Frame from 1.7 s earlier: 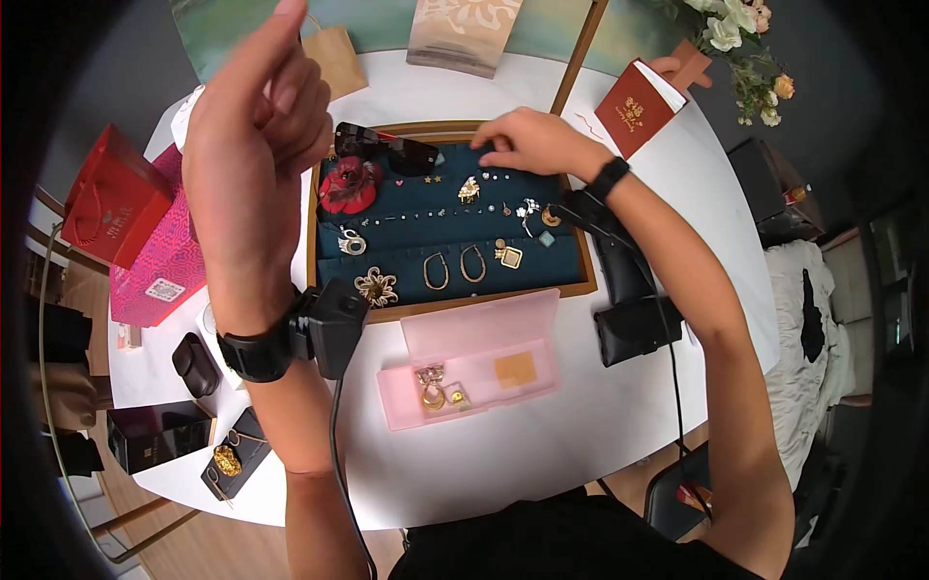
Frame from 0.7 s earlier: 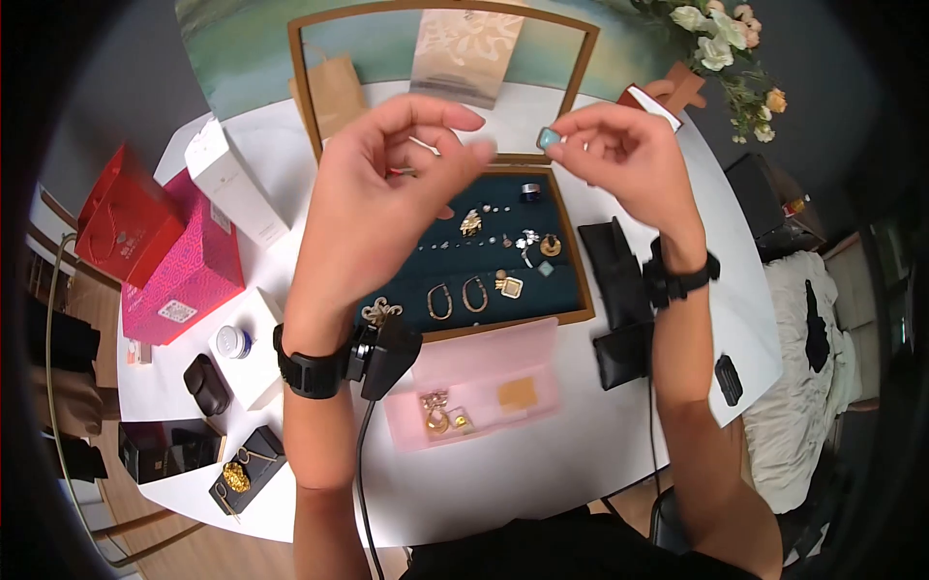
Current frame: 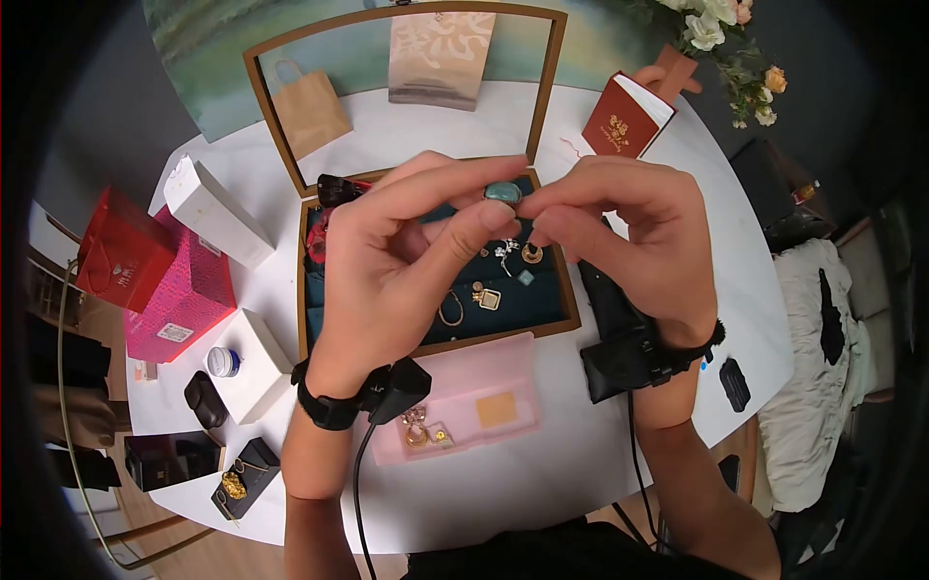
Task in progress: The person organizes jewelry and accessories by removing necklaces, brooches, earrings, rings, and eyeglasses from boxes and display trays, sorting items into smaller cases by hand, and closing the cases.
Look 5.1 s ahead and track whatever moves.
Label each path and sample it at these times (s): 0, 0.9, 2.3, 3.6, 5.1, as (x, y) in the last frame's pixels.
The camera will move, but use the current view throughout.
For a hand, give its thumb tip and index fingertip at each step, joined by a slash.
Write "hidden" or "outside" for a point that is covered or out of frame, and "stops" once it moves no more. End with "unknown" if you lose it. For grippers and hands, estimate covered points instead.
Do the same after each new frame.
turquoise square stone ring: (504, 194) (522, 219) (513, 223) (359, 127) (482, 214)
left hand: (503, 220)/(516, 162) (489, 208)/(491, 193) (475, 215)/(492, 186) (368, 141)/(379, 156) (472, 248)/(467, 242)
right hand: (544, 215)/(533, 197) (540, 241)/(521, 197) (522, 239)/(519, 198) (489, 249)/(477, 170) (499, 233)/(493, 195)

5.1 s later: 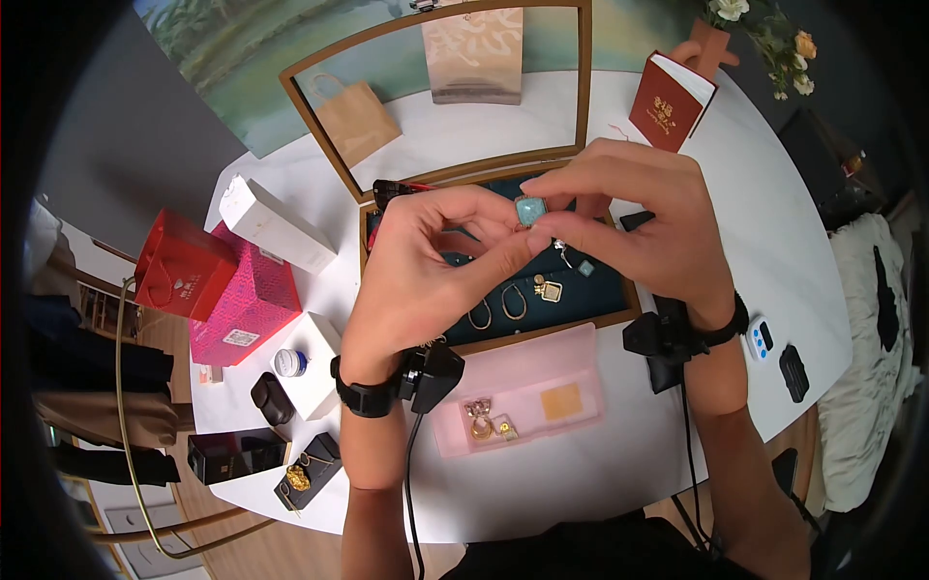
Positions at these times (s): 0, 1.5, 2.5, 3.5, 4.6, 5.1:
turquoise square stone ring: (530, 212) (538, 200) (546, 184) (528, 192) (549, 194) (556, 221)
left hand: (525, 244)/(520, 238) (525, 220)/(521, 206) (509, 214)/(520, 205) (525, 227)/(522, 209) (535, 231)/(534, 209) (538, 250)/(539, 231)
right hand: (548, 229)/(538, 192) (551, 213)/(559, 183) (549, 211)/(548, 162) (553, 202)/(527, 169) (559, 227)/(552, 166) (562, 245)/(549, 204)

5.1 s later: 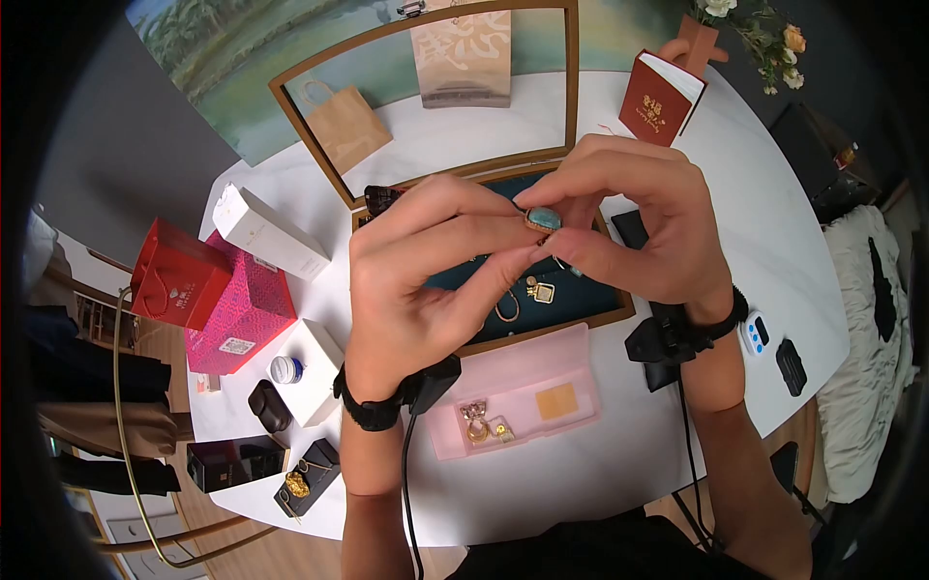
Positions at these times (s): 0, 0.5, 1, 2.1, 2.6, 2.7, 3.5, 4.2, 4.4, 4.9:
turquoise square stone ring: (543, 222) (554, 228) (542, 212) (536, 183) (543, 187) (540, 184) (521, 180) (521, 183) stops
left hand: (526, 251)/(526, 232) (528, 247)/(532, 217) (507, 224)/(529, 195) (485, 194)/(512, 188) (276, 193)/(325, 157) (263, 197)/(316, 160) (285, 209)/(336, 197) (288, 202)/(350, 193) stops
right hand: (550, 246)/(536, 205) (559, 262)/(550, 202) (549, 236)/(543, 192) (546, 201)/(539, 167) (547, 196)/(546, 176) (542, 194)/(542, 176) (524, 191)/(523, 171) (528, 188)/(524, 176) (530, 188)/(526, 176) (530, 192)/(529, 182)

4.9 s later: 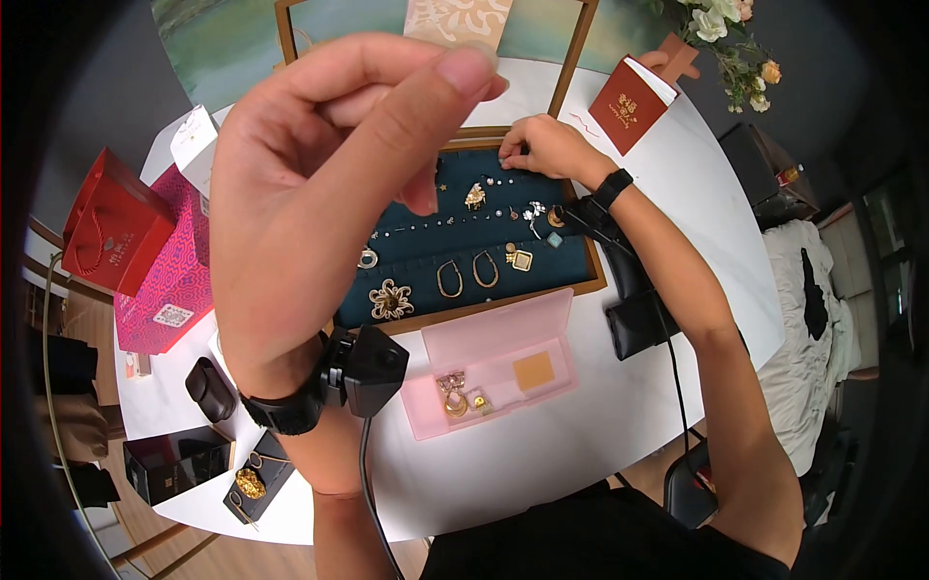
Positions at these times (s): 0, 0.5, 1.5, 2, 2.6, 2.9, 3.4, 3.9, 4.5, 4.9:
gold flower brooch: (390, 299) (390, 299) (390, 299) (390, 299) (396, 298) (393, 298) (388, 290) (462, 409) (531, 498) (528, 486)
left hand: (449, 46)/(472, 81) (461, 56)/(482, 91) (460, 63)/(455, 95) (449, 95)/(404, 155) (394, 312)/(390, 290) (400, 307)/(395, 288) (398, 304)/(386, 285) (489, 435)/(471, 377) (550, 522)/(550, 493) (549, 514)/(540, 477)
right hand: (510, 164)/(509, 155) (509, 170)/(504, 165) (522, 150)/(515, 147) (575, 325)/(574, 318) (636, 345)/(649, 340) (633, 338)/(646, 334) (626, 339)/(639, 337) (607, 396)/(613, 387) (563, 512)/(564, 503) (553, 501)/(559, 497)

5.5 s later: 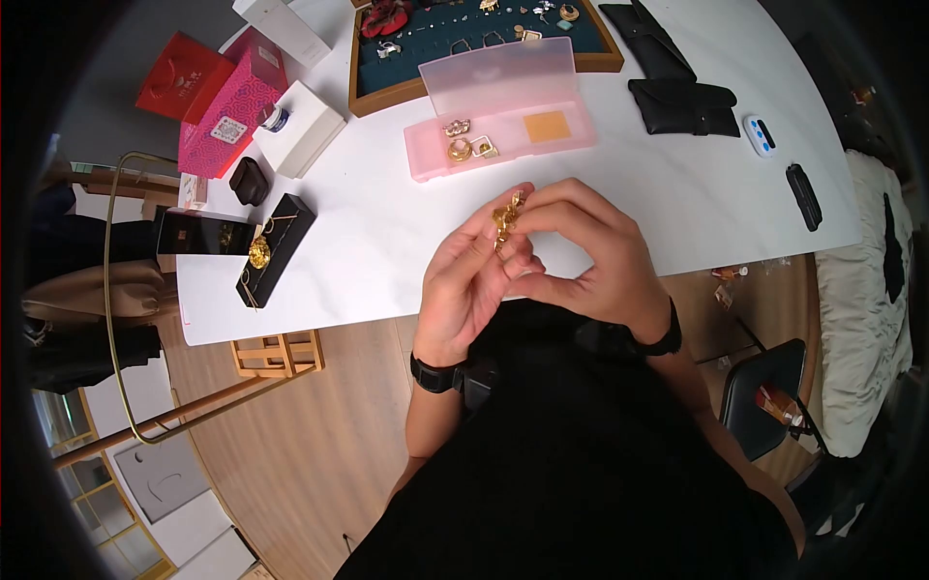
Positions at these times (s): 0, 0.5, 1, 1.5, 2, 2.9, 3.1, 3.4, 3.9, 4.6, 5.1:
gold flower brooch: (507, 220) (457, 207) (482, 212) (488, 220) (482, 227) (505, 227) (506, 196) (512, 103) outside (411, 50) (411, 56)
left hand: (485, 220)/(520, 187) (439, 218)/(489, 174) (451, 221)/(503, 187) (452, 219)/(477, 187) (483, 227)/(477, 187) (521, 252)/(497, 191) (522, 233)/(504, 157) (535, 146)/(518, 69) outside (415, 73)/(419, 43) (418, 76)/(418, 43)
right hand: (513, 270)/(522, 227) (567, 175)/(548, 161) (517, 223)/(504, 214) (506, 207)/(502, 197) (506, 224)/(500, 217) (516, 207)/(513, 201) (525, 185)/(521, 174) (530, 104)/(527, 94) outside (670, 59)/(672, 58) (664, 67)/(666, 66)

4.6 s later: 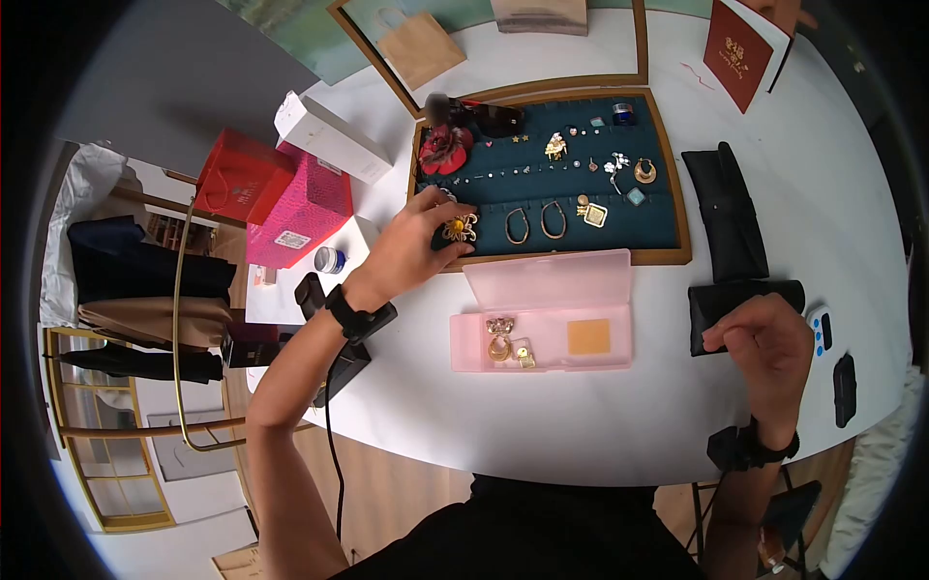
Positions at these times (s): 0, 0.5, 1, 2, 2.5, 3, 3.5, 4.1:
small blue jar: (332, 261) (332, 261) (332, 261) (448, 137) (496, 129) (511, 131) (490, 158) (494, 157)
round silver jar lid: (325, 260) (325, 260) (325, 260) (461, 135) (510, 129) (526, 126) (500, 146) (503, 144)
left hand: (465, 251)/(470, 214) (468, 253)/(470, 211) (336, 243)/(326, 215) (465, 154)/(461, 101) (515, 159)/(509, 104) (533, 153)/(521, 118) (520, 183)/(502, 157) (512, 195)/(515, 150)
right hand: (724, 328)/(727, 327) (717, 326)/(720, 326) (715, 331)/(719, 329) (604, 149)/(616, 131) (517, 153)/(541, 118) (512, 143)/(538, 119) (488, 168)/(520, 142) (542, 150)/(556, 90)

